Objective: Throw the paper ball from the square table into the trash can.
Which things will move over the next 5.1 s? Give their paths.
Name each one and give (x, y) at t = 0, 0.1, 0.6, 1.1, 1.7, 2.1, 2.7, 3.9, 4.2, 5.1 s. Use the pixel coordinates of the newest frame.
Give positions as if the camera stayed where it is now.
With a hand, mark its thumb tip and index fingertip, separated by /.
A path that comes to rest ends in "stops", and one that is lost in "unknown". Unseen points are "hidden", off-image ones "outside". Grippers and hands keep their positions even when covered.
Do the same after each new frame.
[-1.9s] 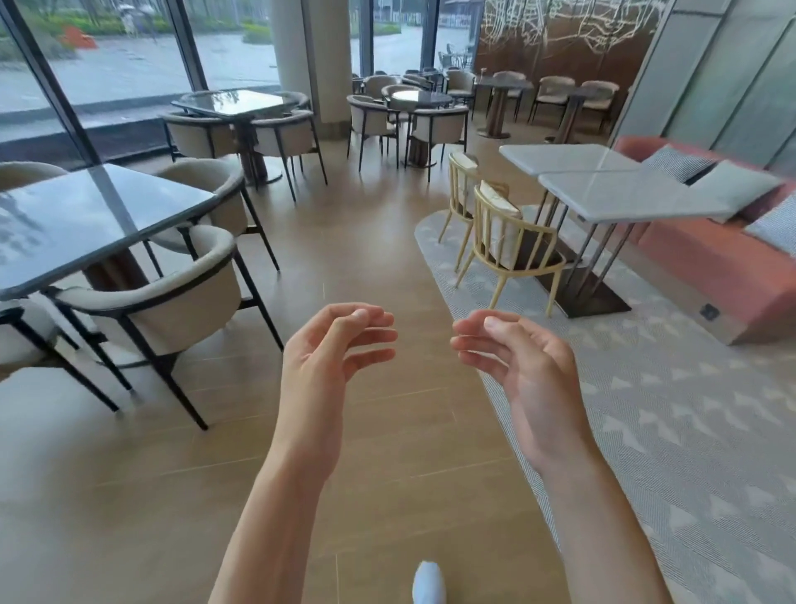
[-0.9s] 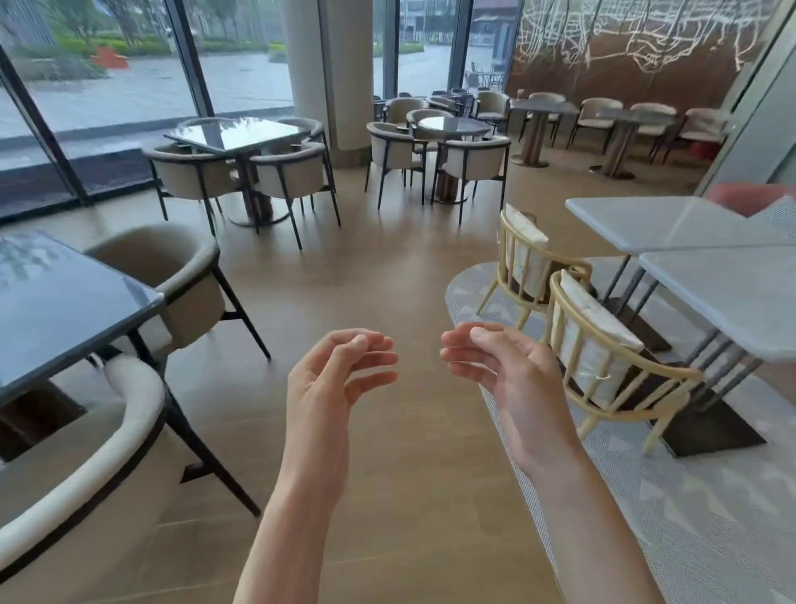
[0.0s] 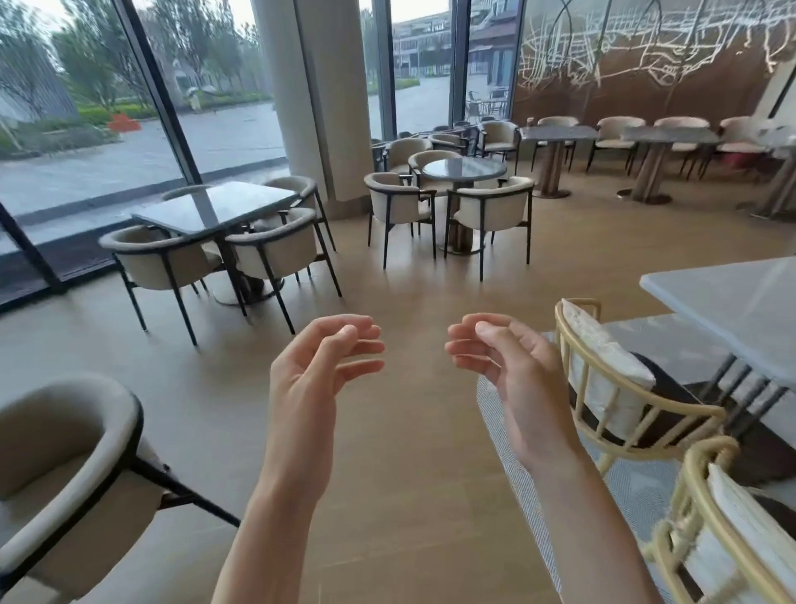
left hand: (351, 335)/(376, 332) (366, 291)/(387, 288) (416, 205)/(424, 205) (443, 135)/(449, 137) (482, 75)/(488, 76) (512, 74)/(516, 74) (571, 76)/(574, 77) (644, 81)/(645, 81) (664, 81)/(666, 81) (724, 79)/(726, 77)
right hand: (481, 332)/(463, 328) (476, 294)/(461, 290) (461, 209)/(453, 207) (479, 146)/(475, 147) (505, 84)/(500, 84) (531, 80)/(527, 80) (588, 77)/(584, 77) (662, 84)/(660, 83) (682, 88)/(680, 87) (743, 80)/(741, 79)

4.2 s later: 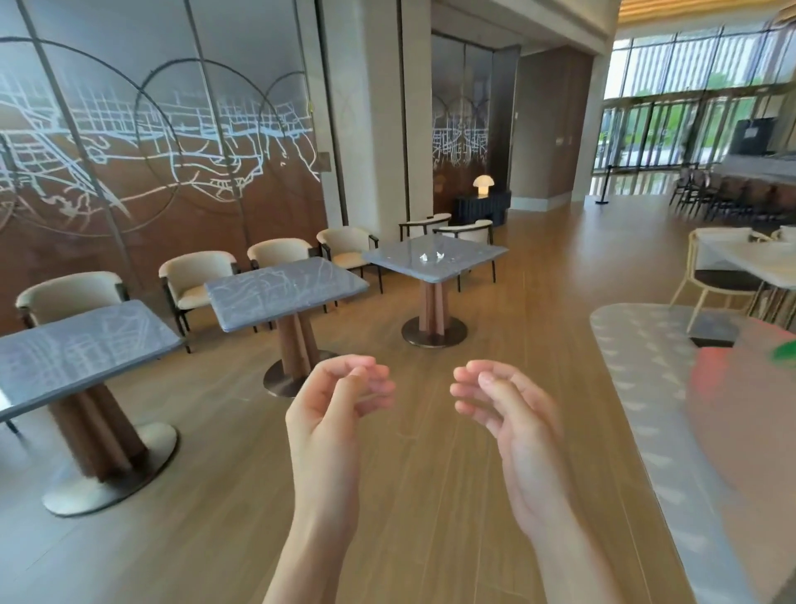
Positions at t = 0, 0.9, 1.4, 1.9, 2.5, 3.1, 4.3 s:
crumpled white paper ball: (424, 258) (424, 258) (424, 258) (424, 258) (424, 254) (425, 251) (406, 266)
crumpled white paper ball: (440, 255) (440, 255) (440, 255) (440, 255) (440, 255) (439, 251) (417, 262)
left hand: (359, 372)/(381, 371) (398, 225)/(404, 222) (426, 213)/(430, 211) (438, 198)/(442, 198) (430, 199)/(433, 196) (424, 230)/(425, 229) (411, 242)/(413, 239)
right hand: (480, 378)/(465, 374) (443, 226)/(438, 224) (460, 219)/(455, 216) (457, 205)/(455, 205) (449, 200)/(447, 198) (439, 233)/(437, 231) (420, 242)/(419, 240)

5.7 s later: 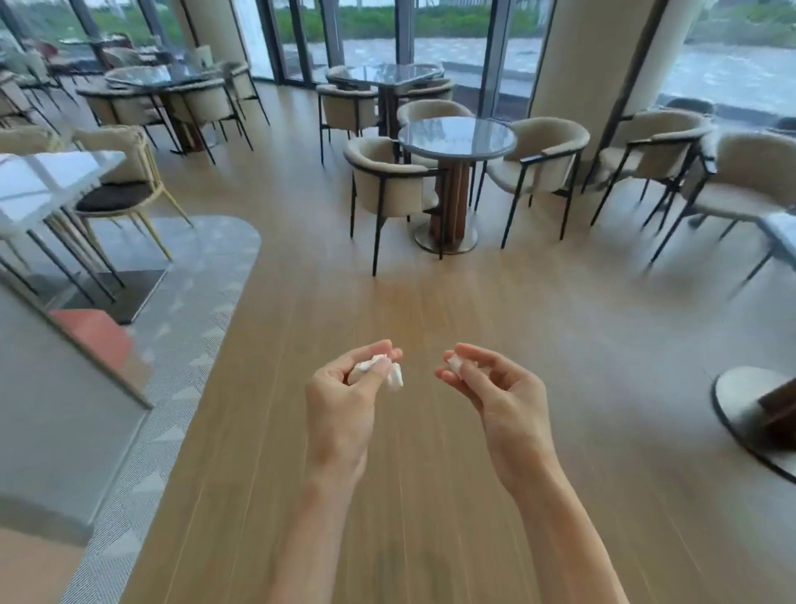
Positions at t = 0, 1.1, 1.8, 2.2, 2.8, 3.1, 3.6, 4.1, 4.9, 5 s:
crumpled white paper ball: (383, 370) (237, 130) (226, 86) (193, 63) (188, 44) (180, 35) (156, 32) (132, 35) (82, 37) (71, 32)
crumpled white paper ball: (454, 362) (287, 153) (260, 110) (228, 87) (216, 68) (206, 60) (175, 49) (151, 51) (101, 53) (91, 50)
left hand: (386, 360)/(391, 349) (240, 139)/(241, 130) (226, 99)/(228, 89) (196, 74)/(196, 67) (191, 54)/(190, 47) (183, 44)/(181, 39) (158, 40)/(156, 34) (135, 43)/(132, 38) (84, 43)/(81, 39) (73, 38)/(70, 34)
right hand: (457, 360)/(455, 349) (281, 132)/(274, 127) (255, 90)/(251, 85) (220, 69)/(217, 65) (211, 52)/(210, 49) (202, 45)/(201, 42) (172, 36)/(170, 34) (148, 38)/(145, 36) (98, 40)/(95, 38) (87, 37)/(85, 36)

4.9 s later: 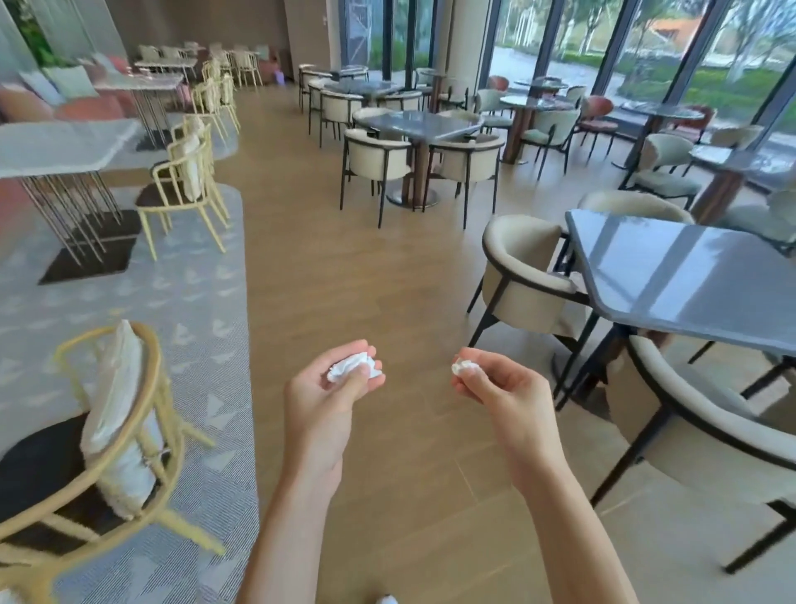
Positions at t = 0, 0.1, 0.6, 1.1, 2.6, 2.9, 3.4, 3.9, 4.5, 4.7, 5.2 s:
crumpled white paper ball: (353, 366) (366, 296) (386, 186) (387, 122) (323, 57) (305, 63) (296, 55) (300, 45) (294, 45) (294, 41) (286, 37)
crumpled white paper ball: (465, 367) (459, 303) (445, 200) (423, 123) (343, 60) (325, 64) (315, 56) (314, 47) (306, 46) (307, 42) (295, 39)
left hand: (364, 368)/(367, 347) (374, 299)/(377, 281) (395, 188)/(395, 176) (393, 124)/(392, 115) (327, 58)/(325, 54) (309, 63)/(306, 60) (299, 56)/(297, 53) (302, 46)/(301, 43) (296, 46)/(295, 43) (296, 41)/(295, 39) (288, 38)/(287, 35)
right hand: (462, 367)/(453, 362) (458, 304)/(450, 298) (443, 199)/(440, 194) (420, 123)/(419, 118) (343, 61)/(341, 58) (324, 65)/(323, 62) (314, 56)/(313, 54) (314, 47)/(312, 46) (306, 47)/(305, 45) (306, 43)/(305, 41) (295, 40)/(294, 39)

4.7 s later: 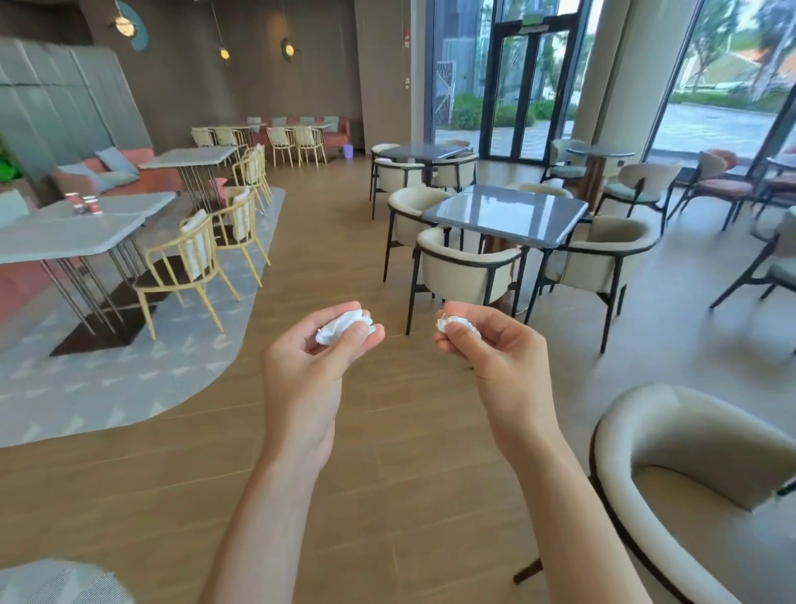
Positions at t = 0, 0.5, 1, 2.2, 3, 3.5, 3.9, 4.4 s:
crumpled white paper ball: (343, 326) (316, 201) (312, 172) (303, 134) (296, 133) (302, 125) (305, 128) (304, 109)
crumpled white paper ball: (455, 325) (361, 202) (343, 176) (319, 136) (317, 136) (316, 126) (319, 129) (314, 115)
left hand: (362, 327)/(354, 308) (326, 202)/(322, 191) (318, 172)/(315, 166) (307, 134)/(305, 131) (299, 133)/(298, 131) (304, 124)/(304, 124) (308, 128)/(307, 126) (303, 108)/(305, 108)
right hand: (451, 325)/(443, 315) (360, 203)/(355, 199) (342, 177)/(338, 174) (318, 136)/(317, 135) (317, 136)/(315, 135) (316, 127)/(315, 126) (318, 130)/(317, 128) (315, 114)/(313, 113)

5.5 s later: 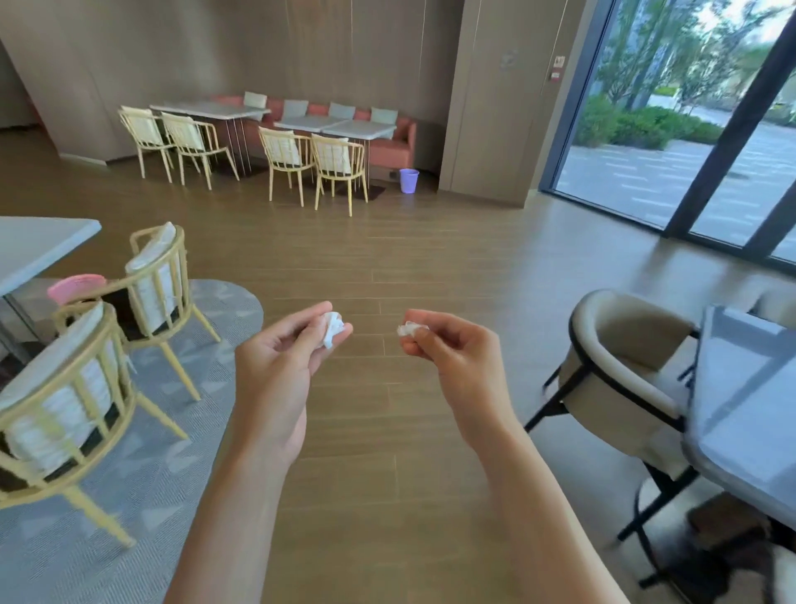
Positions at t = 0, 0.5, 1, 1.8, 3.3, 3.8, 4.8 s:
crumpled white paper ball: (332, 328) (338, 206) (355, 146) (293, 124) (151, 107) (94, 112) (38, 184)
crumpled white paper ball: (409, 329) (382, 214) (386, 151) (318, 127) (162, 105) (102, 110) (35, 179)
left hand: (322, 321)/(330, 308) (331, 201)/(337, 196) (351, 142)/(352, 141) (291, 122)/(290, 120) (153, 108)/(148, 105) (95, 113)/(90, 110) (36, 184)/(32, 184)
right hand: (421, 334)/(408, 317) (386, 214)/(384, 208) (388, 150)/(387, 148) (318, 127)/(318, 126) (164, 106)/(161, 103) (103, 111)/(100, 107) (36, 180)/(33, 179)

